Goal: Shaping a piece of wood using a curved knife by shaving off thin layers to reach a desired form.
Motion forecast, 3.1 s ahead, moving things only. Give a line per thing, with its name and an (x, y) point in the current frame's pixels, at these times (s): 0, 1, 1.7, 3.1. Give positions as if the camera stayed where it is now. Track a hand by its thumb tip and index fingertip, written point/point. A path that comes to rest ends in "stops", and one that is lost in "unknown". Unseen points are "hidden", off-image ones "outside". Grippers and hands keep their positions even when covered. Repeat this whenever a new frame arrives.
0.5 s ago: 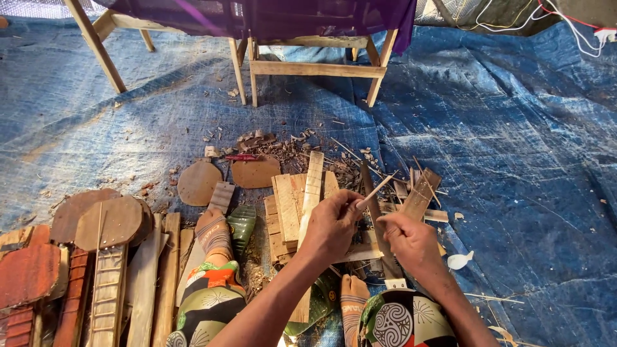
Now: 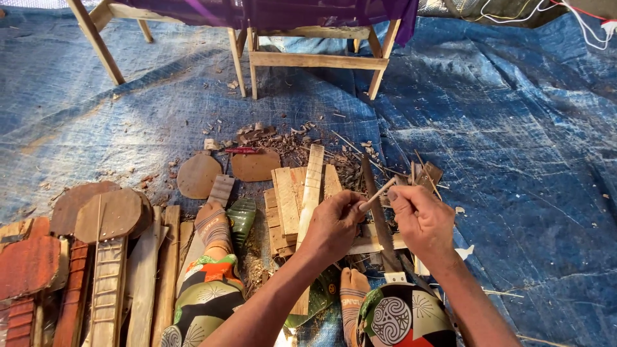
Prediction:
thin wooden stick: (376, 196) (352, 214) (330, 172) (339, 190)
left hand: (365, 204)/(368, 210) (360, 177)/(361, 185) (320, 138)/(324, 142) (322, 203)/(310, 190)
right hand: (393, 198)/(390, 194) (375, 144)/(372, 141) (349, 151)/(347, 153) (358, 196)/(347, 189)

